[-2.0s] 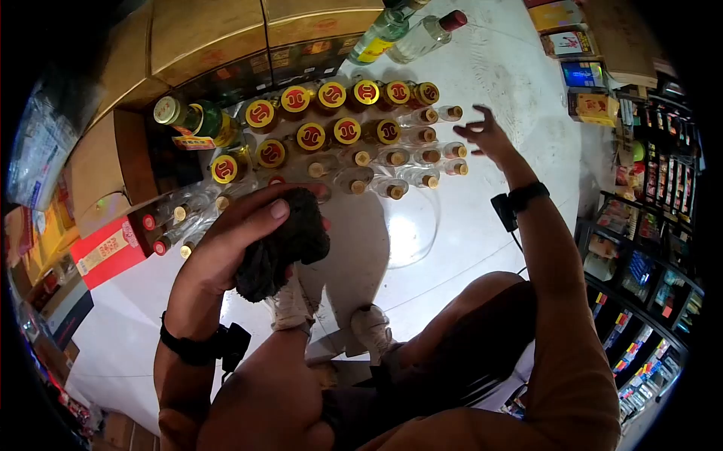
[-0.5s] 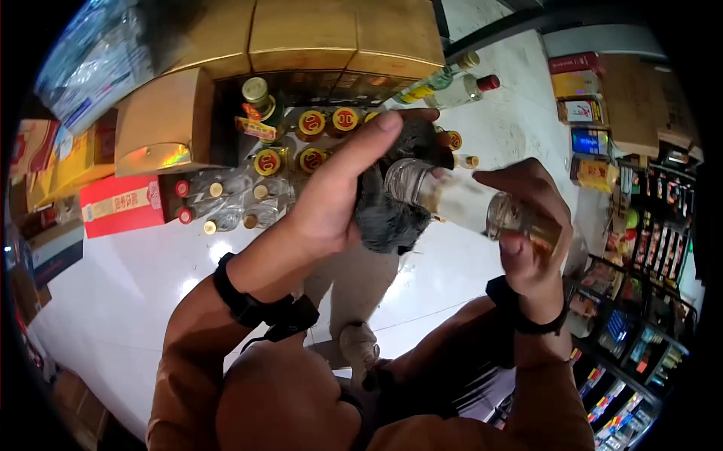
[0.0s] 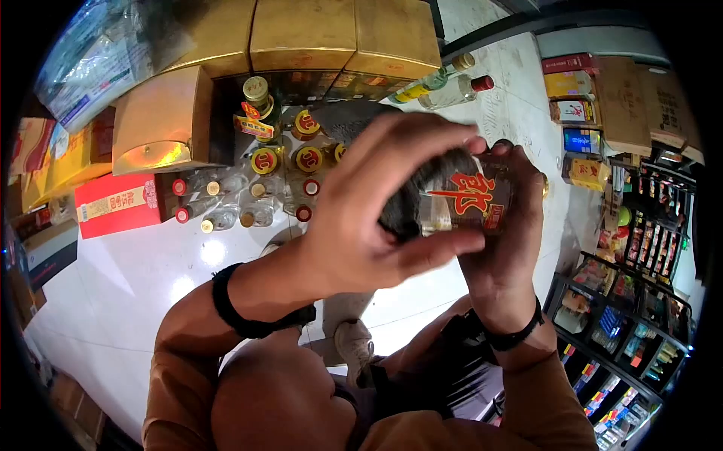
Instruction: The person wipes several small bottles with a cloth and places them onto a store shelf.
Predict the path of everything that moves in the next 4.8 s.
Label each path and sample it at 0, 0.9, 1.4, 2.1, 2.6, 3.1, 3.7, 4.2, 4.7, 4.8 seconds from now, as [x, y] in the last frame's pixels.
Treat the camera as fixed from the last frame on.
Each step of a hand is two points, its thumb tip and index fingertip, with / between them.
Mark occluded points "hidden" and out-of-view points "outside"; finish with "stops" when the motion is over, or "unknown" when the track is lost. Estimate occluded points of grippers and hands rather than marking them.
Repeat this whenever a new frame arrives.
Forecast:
dark gray cloth: [404, 205] [407, 195] [413, 172] [416, 201] [394, 230] [394, 212] [370, 200] [351, 202] [358, 202] [348, 200]
small clear gold-capped bottle: [469, 194] [484, 191] [490, 194] [487, 177] [452, 176] [429, 151] [420, 160] [402, 169] [374, 153] [363, 155]
left hand: [468, 249]/[460, 120] [463, 246]/[444, 111] [451, 247]/[485, 161] [451, 243]/[445, 126] [440, 197]/[441, 157] [406, 154]/[404, 123] [396, 149]/[407, 116] [409, 189]/[399, 136] [401, 173]/[377, 137] [386, 144]/[369, 115]
right hand: [530, 154]/[500, 152] [565, 163]/[529, 162] [523, 148]/[499, 141] [450, 179]/[478, 121] [447, 171]/[460, 105] [403, 164]/[427, 109] [383, 216]/[425, 99] [395, 210]/[427, 102] [394, 193]/[402, 109] [384, 203]/[399, 109]

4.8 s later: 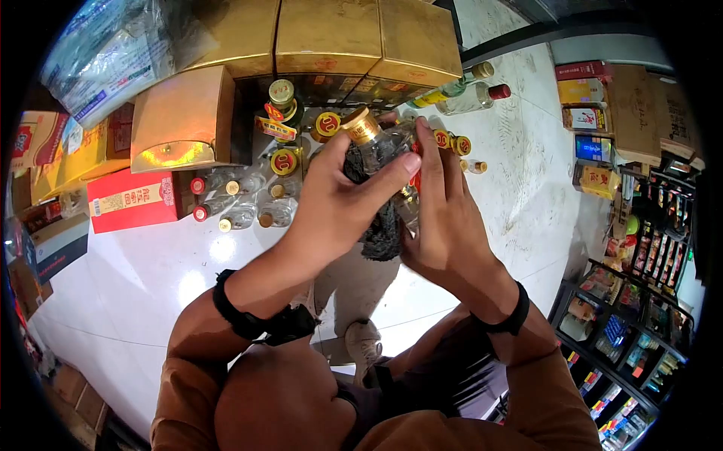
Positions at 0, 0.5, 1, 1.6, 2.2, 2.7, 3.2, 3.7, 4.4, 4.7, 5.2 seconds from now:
dark gray cloth: [376, 209] [365, 194] [331, 145] [346, 188] [386, 237] [372, 242] [424, 226] [357, 189] [365, 211] [354, 212] [340, 214]
small clear gold-capped bottle: [392, 166] [411, 157] [404, 152] [413, 217] [443, 257] [409, 247] [452, 200] [440, 220] [495, 196] [480, 186] [473, 186]
left hand: [416, 158]/[398, 127] [393, 141]/[389, 128] [303, 84]/[320, 68] [395, 207]/[403, 170] [411, 267]/[452, 229] [383, 192]/[380, 197] [451, 237]/[431, 167] [419, 254]/[416, 190] [394, 216]/[386, 178] [381, 217]/[375, 180] [364, 221]/[359, 184]
right hand: [407, 211]/[426, 122] [396, 196]/[425, 133] [416, 192]/[419, 119] [396, 250]/[399, 180] [447, 284]/[422, 220] [408, 259]/[410, 209] [432, 240]/[473, 170] [418, 253]/[443, 182] [501, 206]/[498, 185] [484, 193]/[483, 176] [476, 192]/[474, 177]

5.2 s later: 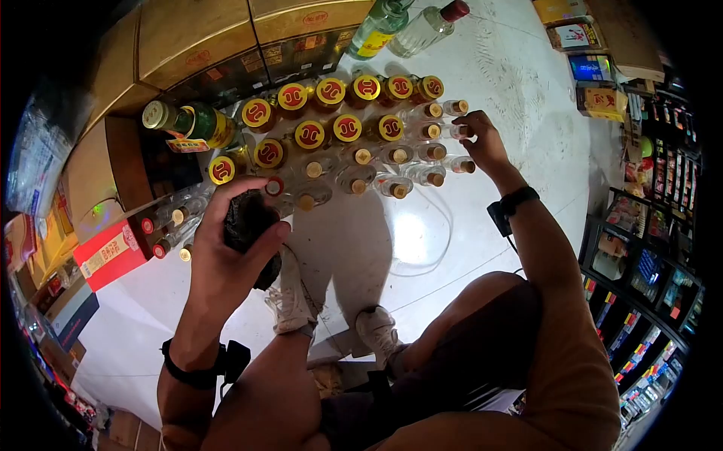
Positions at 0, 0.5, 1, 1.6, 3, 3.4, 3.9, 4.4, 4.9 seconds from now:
dark gray cloth: [251, 229] [251, 228] [275, 245] [296, 273] [289, 286] [266, 273] [247, 306] [228, 291] [203, 244]
small clear gold-capped bottle: [459, 165] [459, 165] [490, 179] [283, 353] [302, 207] [264, 169] [219, 217] [191, 215] [218, 166]
left hand: [286, 227]/[267, 184] [285, 225]/[264, 182] [285, 214]/[283, 176] [222, 104]/[336, 115] [356, 294]/[340, 126] [256, 214]/[220, 116] [242, 256]/[254, 135] [221, 223]/[216, 138] [205, 198]/[215, 122]
right hand: [463, 138]/[456, 121] [482, 169]/[477, 141] [490, 183]/[494, 169] [335, 321]/[364, 93] [389, 164]/[363, 54] [261, 230]/[293, 31] [281, 283]/[271, 28] [295, 257]/[191, 181] [276, 237]/[242, 47]

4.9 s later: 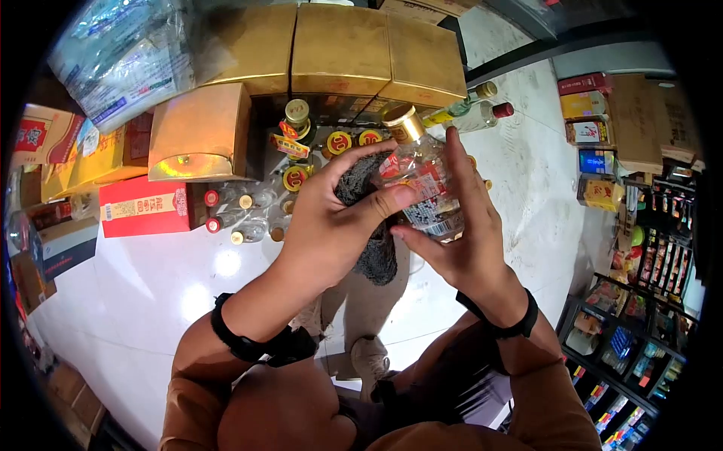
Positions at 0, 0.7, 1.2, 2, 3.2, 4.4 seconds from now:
dark gray cloth: [371, 220] [361, 231] [366, 232] [356, 230] [324, 265] [401, 237]
small clear gold-capped bottle: [423, 180] [378, 210] [391, 209] [389, 199] [372, 246] [451, 253]
left hand: [415, 193]/[397, 151] [388, 201]/[384, 145] [392, 233]/[348, 108] [368, 158]/[358, 130] [344, 182]/[345, 164] [451, 256]/[435, 191]
right hand: [400, 233]/[453, 132] [400, 242]/[416, 149] [398, 267]/[414, 163] [401, 238]/[368, 224] [387, 270]/[353, 260] [452, 277]/[446, 213]

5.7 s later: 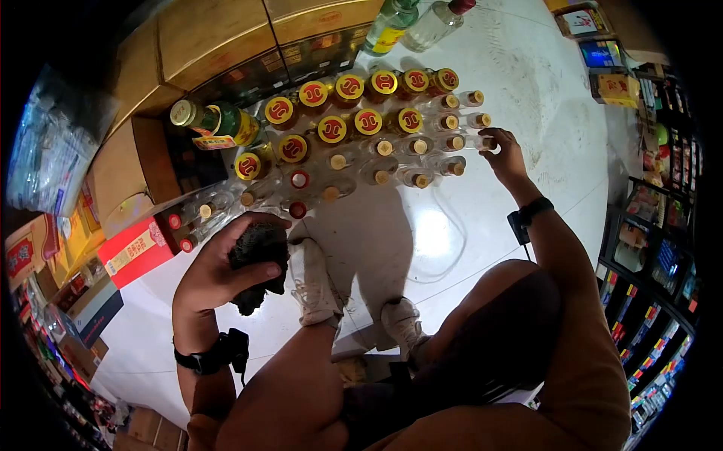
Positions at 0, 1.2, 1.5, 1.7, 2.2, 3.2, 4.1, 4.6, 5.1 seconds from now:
dark gray cloth: [258, 262] [113, 280] [129, 245] [129, 245] [132, 253] stops
pair of red-capped, yellow-label flat bottles: [190, 228] [190, 228] [190, 228] [190, 228] [190, 228] [196, 224] [181, 263] [169, 317] [87, 272]
left hand: [280, 270]/[283, 224] [124, 258]/[109, 242] [140, 255]/[123, 227] [145, 279]/[126, 246] [195, 246]/[163, 216] [196, 243]/[192, 221] [190, 279]/[174, 263] [171, 335]/[141, 307] [76, 290]/[73, 233]
right hand: [484, 150]/[483, 131] [517, 124]/[509, 99] [467, 148]/[444, 122] [419, 206]/[384, 184] [355, 271]/[320, 245] [368, 253]/[325, 232] [375, 244]/[331, 236] [208, 345]/[161, 273] [112, 339]/[91, 248]

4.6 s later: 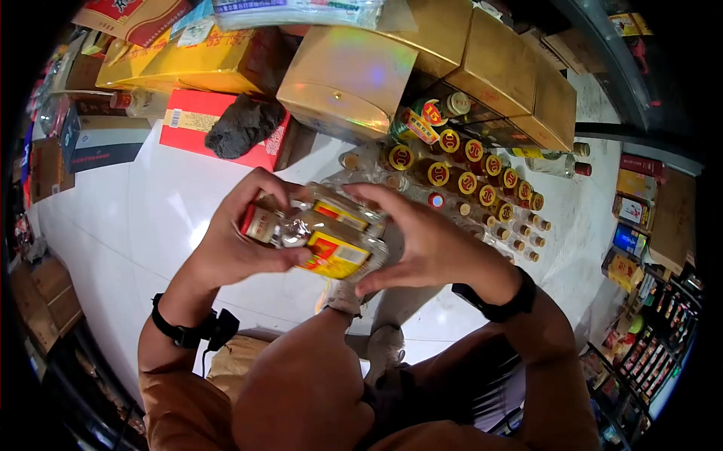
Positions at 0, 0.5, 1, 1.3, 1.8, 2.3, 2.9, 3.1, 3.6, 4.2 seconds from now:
pair of red-capped, yellow-label flat bottles: [322, 235] [416, 141] hidden hidden hidden hidden hidden hidden hidden hidden
left hand: [304, 254]/[287, 199] [463, 163]/[393, 79] unknown
right hand: [362, 288]/[353, 191] [411, 238]/[431, 130] unknown

